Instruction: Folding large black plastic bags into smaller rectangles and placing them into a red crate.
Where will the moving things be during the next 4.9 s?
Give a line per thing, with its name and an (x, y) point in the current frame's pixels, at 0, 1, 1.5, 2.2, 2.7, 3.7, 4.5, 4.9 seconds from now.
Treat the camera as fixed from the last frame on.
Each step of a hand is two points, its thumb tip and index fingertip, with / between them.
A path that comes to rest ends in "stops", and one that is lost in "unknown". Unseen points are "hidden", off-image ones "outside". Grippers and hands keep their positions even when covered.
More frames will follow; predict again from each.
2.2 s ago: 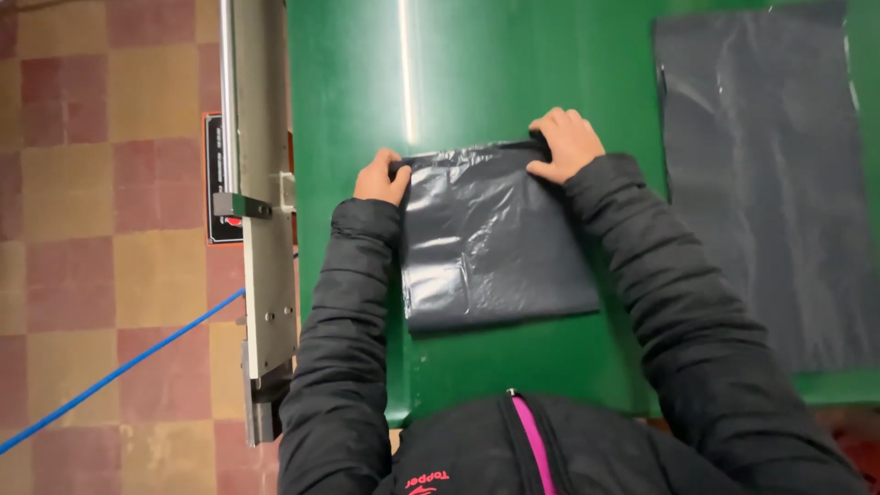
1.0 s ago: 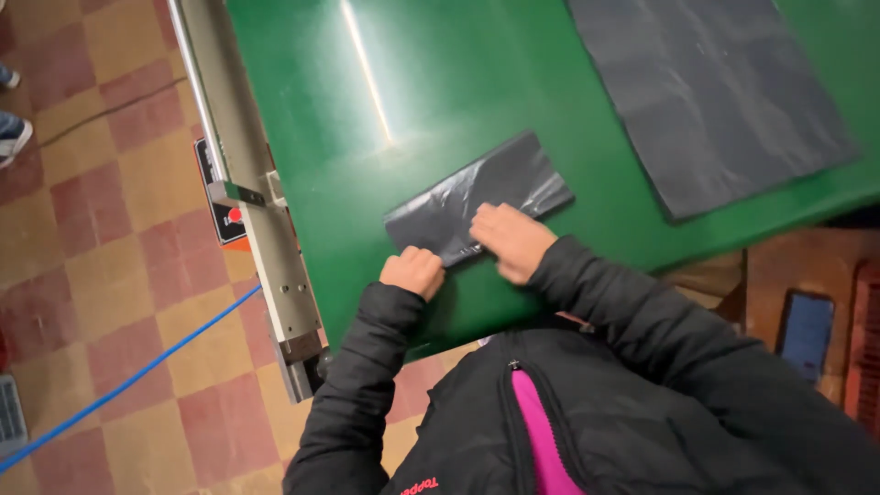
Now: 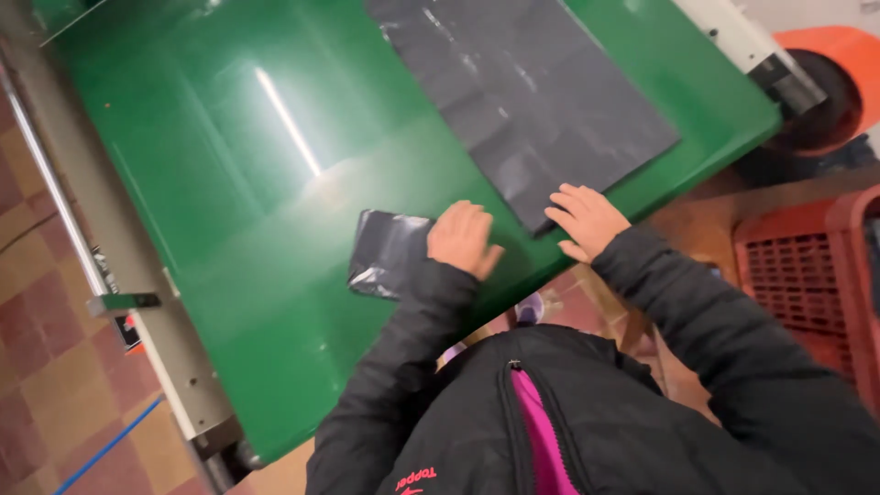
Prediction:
black plastic bag: (389, 253) (389, 253) (389, 253) (389, 253) (389, 253) (389, 253) (426, 283) (485, 311)
black plastic bag: (520, 89) (546, 90) (535, 112) (475, 90) (492, 106) (567, 140) (416, 248) (498, 319)
left hand: (494, 250)/(480, 218) (548, 209)/(548, 209) (530, 225)/(536, 213) (400, 93)/(381, 89) (433, 141)/(423, 130) (529, 128)/(513, 140) (391, 258)/(360, 252) (472, 319)/(471, 305)
right hand: (563, 248)/(547, 212) (646, 179)/(635, 142) (678, 123)/(664, 116) (476, 20)/outside (547, 84)/(537, 78) (593, 155)/(586, 150) (427, 265)/(434, 235) (514, 310)/(522, 259)

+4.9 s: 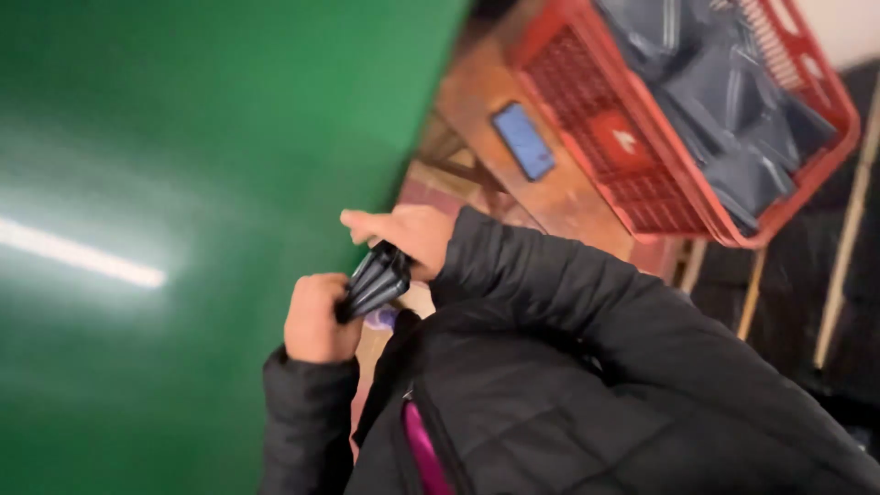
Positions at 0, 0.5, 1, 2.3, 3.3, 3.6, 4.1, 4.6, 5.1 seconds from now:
black plastic bag: (371, 278) (781, 154) (777, 199) hidden hidden hidden hidden hidden hidden
black plastic bag: (381, 282) (805, 139) (782, 191) hidden hidden hidden hidden hidden hidden
black plastic bag: hidden hidden (215, 301) (96, 365) (181, 311) (183, 337) (197, 337) (281, 297) (278, 311)
left hand: (358, 298)/(345, 287) (459, 228)/(452, 212) (426, 223)/(416, 214) outside (87, 341)/(42, 348) (45, 443)/(102, 363) (191, 450)/(153, 450) (190, 320)/(232, 333) (324, 294)/(276, 281)
right hand: (390, 264)/(357, 210) (836, 153)/(842, 146) (856, 210)/outside (338, 311)/(323, 309) (140, 229)/(124, 213) (199, 287)/(176, 291) (269, 352)/(224, 352) (311, 320)/(299, 317) (463, 246)/(451, 249)

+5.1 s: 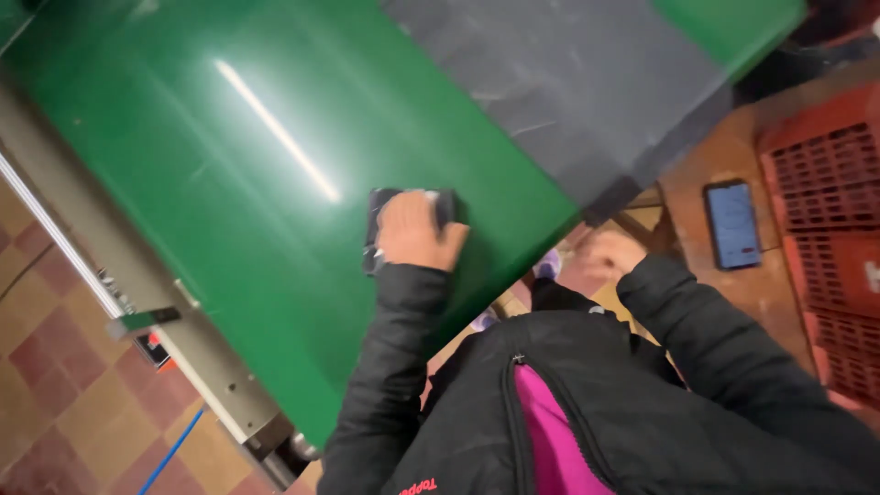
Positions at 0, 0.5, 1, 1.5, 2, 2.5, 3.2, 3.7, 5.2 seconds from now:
black plastic bag: (410, 228) (396, 211) (396, 211) (396, 211) (396, 211) (396, 211) (396, 211) (424, 176) outside
black plastic bag: (564, 83) (576, 45) (538, 4) outside outside (600, 10) (617, 35) (397, 163) outside
left hand: (457, 229)/(429, 200) (609, 191)/(619, 176) (440, 22)/(430, 23) (450, 21)/(422, 6) (417, 87)/(445, 74) (558, 143)/(556, 136) (574, 42)/(555, 34) (381, 163)/(358, 160) (736, 259)/(754, 241)
right hand: (584, 252)/(570, 251) (692, 168)/(689, 143) outside outside (605, 17)/(595, 12) (574, 139)/(553, 109) (635, 75)/(634, 70) (451, 162)/(450, 127) outside

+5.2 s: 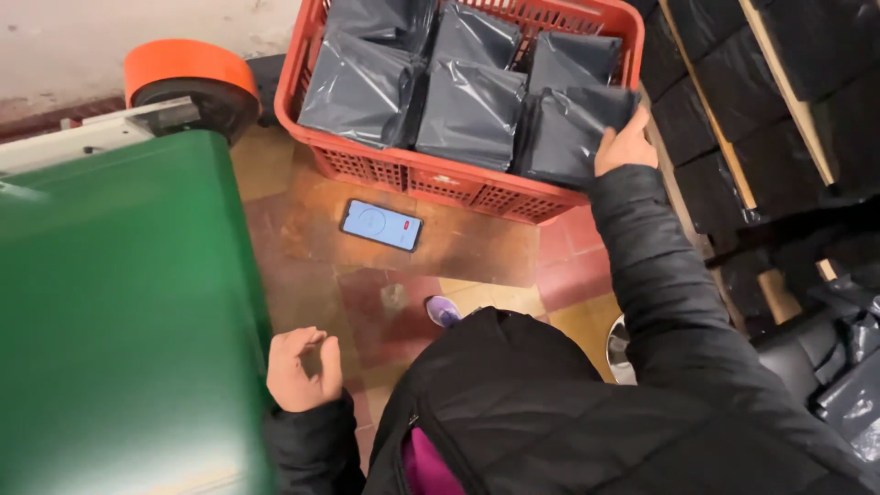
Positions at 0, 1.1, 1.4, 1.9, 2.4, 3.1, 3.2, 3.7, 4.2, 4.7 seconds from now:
left hand: (328, 337)/(309, 328) outside outside outside outside outside outside outside outside outside
right hand: (611, 129)/(642, 108) outside outside outside outside outside outside outside outside (322, 417)/(326, 424)

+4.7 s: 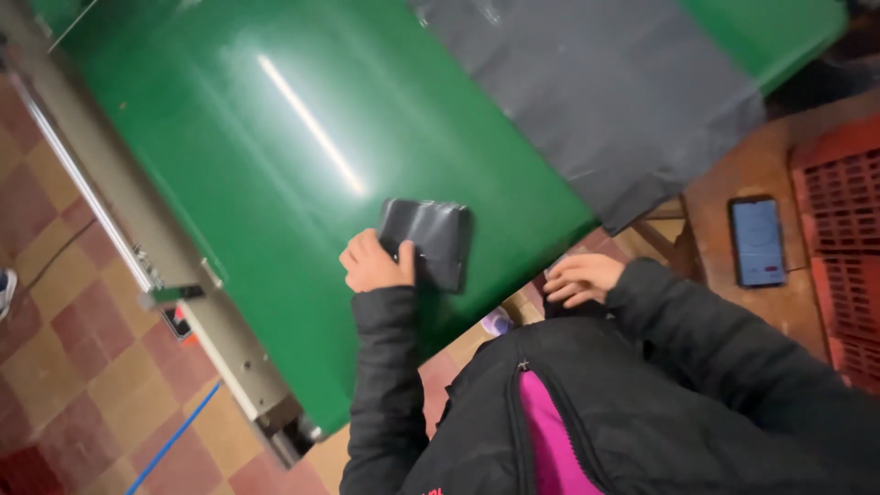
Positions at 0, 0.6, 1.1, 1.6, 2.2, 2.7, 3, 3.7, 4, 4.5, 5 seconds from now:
black plastic bag: (426, 243) (395, 237) (395, 237) (395, 237) (395, 237) (395, 237) (395, 237) (379, 141) (420, 174) (423, 197) (696, 221)
black plastic bag: (598, 89) (580, 101) (518, 77) (512, 73) (526, 79) (579, 80) (582, 74) (455, 133) (411, 161) (428, 197) (728, 218)
left hand: (420, 243)/(391, 232) (599, 221)/(607, 204) (427, 70)/(424, 67) (469, 79)/(443, 64) (452, 127)/(444, 115) (574, 147)/(569, 142) (539, 57)/(538, 73) (424, 140)/(402, 137) (382, 158)/(359, 160) (416, 196)/(400, 184) (672, 203)/(700, 160)
right hand: (564, 264)/(552, 268) (725, 148)/(712, 131) outside (514, 9)/outside (596, 70)/(586, 65) (578, 159)/(556, 142) (619, 85)/(608, 86) (489, 149)/(488, 111) (430, 179)/(435, 148) (439, 198)/(434, 128) (787, 240)/(816, 208)

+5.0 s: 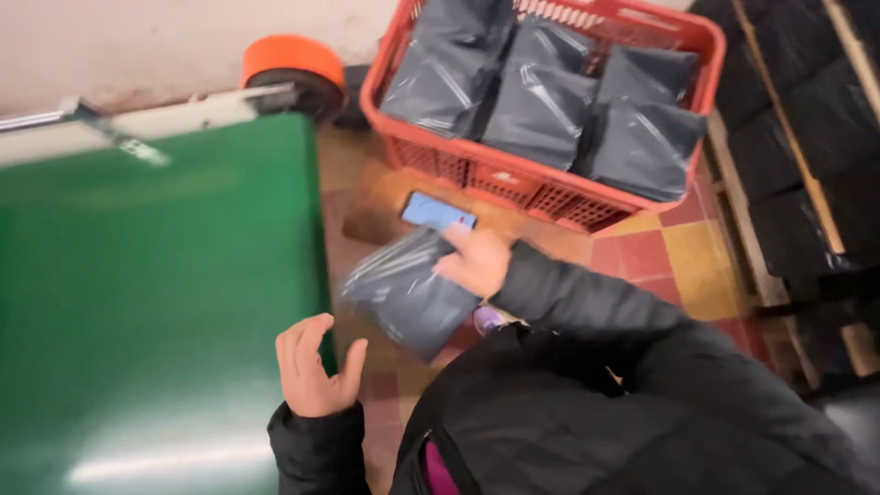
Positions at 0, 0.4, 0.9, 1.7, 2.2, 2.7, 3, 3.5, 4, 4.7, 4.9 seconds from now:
black plastic bag: (410, 300) (593, 58) (535, 90) hidden hidden hidden hidden hidden hidden hidden hidden
black plastic bag: (410, 290) (601, 41) (534, 83) hidden hidden hidden hidden hidden hidden hidden hidden
left hand: (363, 339)/(330, 320) (426, 319)/(416, 295) (377, 386)/(367, 385) outside outside outside outside outside outside outside outside
right hand: (446, 263)/(434, 234) (633, 48)/(638, 23) (546, 83)/(528, 90) (393, 456)/(329, 461) (400, 467)/(333, 482) (393, 459)/(382, 463) outside outside outside outside outside

